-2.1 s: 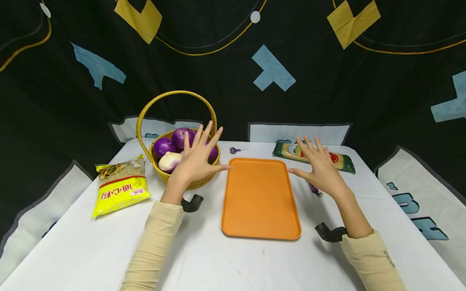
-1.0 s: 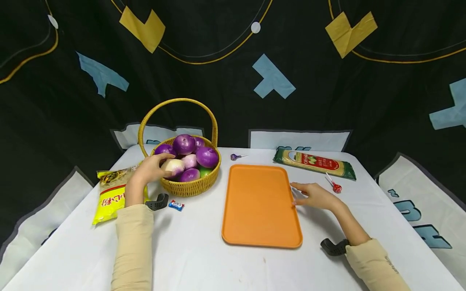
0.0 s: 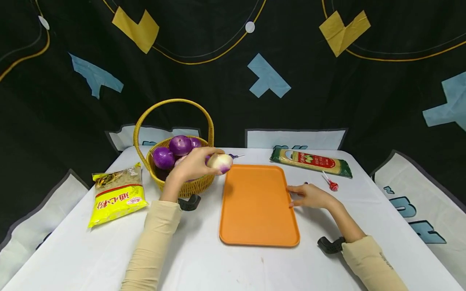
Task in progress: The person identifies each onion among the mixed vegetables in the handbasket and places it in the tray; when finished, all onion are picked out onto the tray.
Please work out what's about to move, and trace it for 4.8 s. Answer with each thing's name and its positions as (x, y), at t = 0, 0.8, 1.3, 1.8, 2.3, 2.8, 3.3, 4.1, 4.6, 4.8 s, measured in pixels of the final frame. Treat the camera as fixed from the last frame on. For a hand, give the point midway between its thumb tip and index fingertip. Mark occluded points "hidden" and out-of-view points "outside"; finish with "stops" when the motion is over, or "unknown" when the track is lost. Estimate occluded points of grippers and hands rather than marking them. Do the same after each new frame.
white peeled onion: (220, 163) (242, 169) stops
purple onion: (204, 158) (204, 158) (204, 158) (205, 158) (205, 158) (204, 157) (208, 150) (258, 160) (264, 168) (265, 170)
left hand: (218, 163) (239, 168) (239, 167) (225, 155) (202, 151) (201, 153) (206, 146) (255, 158) (262, 166) (263, 168)

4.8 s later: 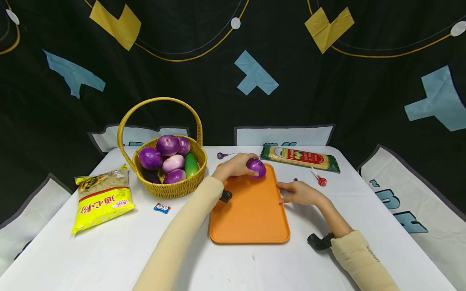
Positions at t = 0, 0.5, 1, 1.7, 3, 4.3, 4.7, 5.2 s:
purple onion: (167, 145) (167, 145) (167, 145) (169, 145) (218, 166) (221, 186) stops
left hand: (253, 166) (248, 162) (211, 150) (168, 142) (216, 165) (222, 175) (193, 157) (172, 163)

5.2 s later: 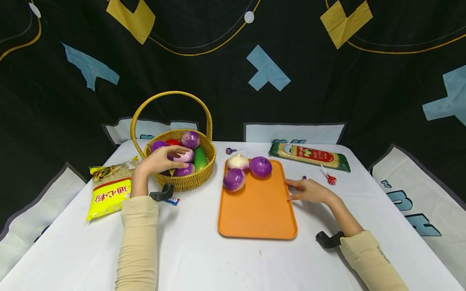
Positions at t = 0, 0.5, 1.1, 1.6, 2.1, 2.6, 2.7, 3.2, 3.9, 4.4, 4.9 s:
purple and white onion: (185, 170) (185, 168) (185, 163) (203, 152) (243, 166) (265, 179) (265, 181) (265, 184) (271, 192) stops
deep purple onion: (159, 146) (159, 146) (159, 146) (159, 146) (159, 146) (159, 146) (159, 146) (159, 146) (159, 146) (159, 146) (166, 153)
left hand: (183, 157) (183, 166) (184, 159) (201, 149) (242, 165) (265, 179) (264, 180) (260, 181) (208, 152) (178, 146) (167, 149)

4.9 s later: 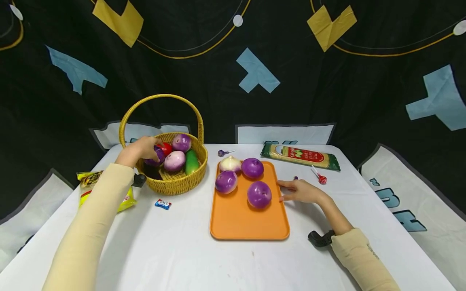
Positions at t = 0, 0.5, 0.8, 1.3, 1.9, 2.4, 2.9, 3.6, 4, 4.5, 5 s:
deep purple onion: (155, 156) (162, 149) (176, 146) (216, 179) (229, 200) stops
left hand: (158, 152) (162, 148) (176, 146) (213, 179) (225, 200) (225, 202) (224, 200) (201, 175) (185, 157) (178, 147) (178, 153)

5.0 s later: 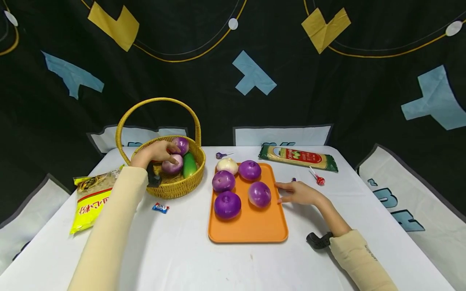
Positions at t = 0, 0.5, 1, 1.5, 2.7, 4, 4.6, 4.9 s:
pale pink onion: (173, 164) (173, 163) (175, 158) (196, 154) (257, 205) (252, 196) stops
left hand: (175, 156) (175, 159) (177, 152) (196, 151) (256, 206) (202, 159) (179, 138) (177, 138)

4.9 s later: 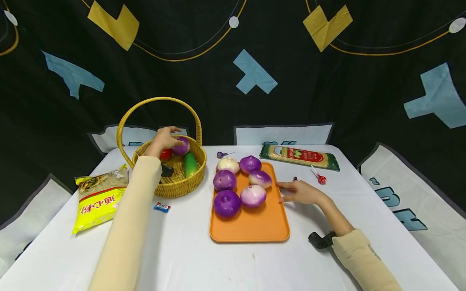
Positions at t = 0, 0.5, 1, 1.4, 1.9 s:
light purple onion: (181, 145) (181, 145) (181, 140) (187, 140) (217, 169)
left hand: (177, 137) (181, 142) (180, 139) (187, 139) (217, 167)

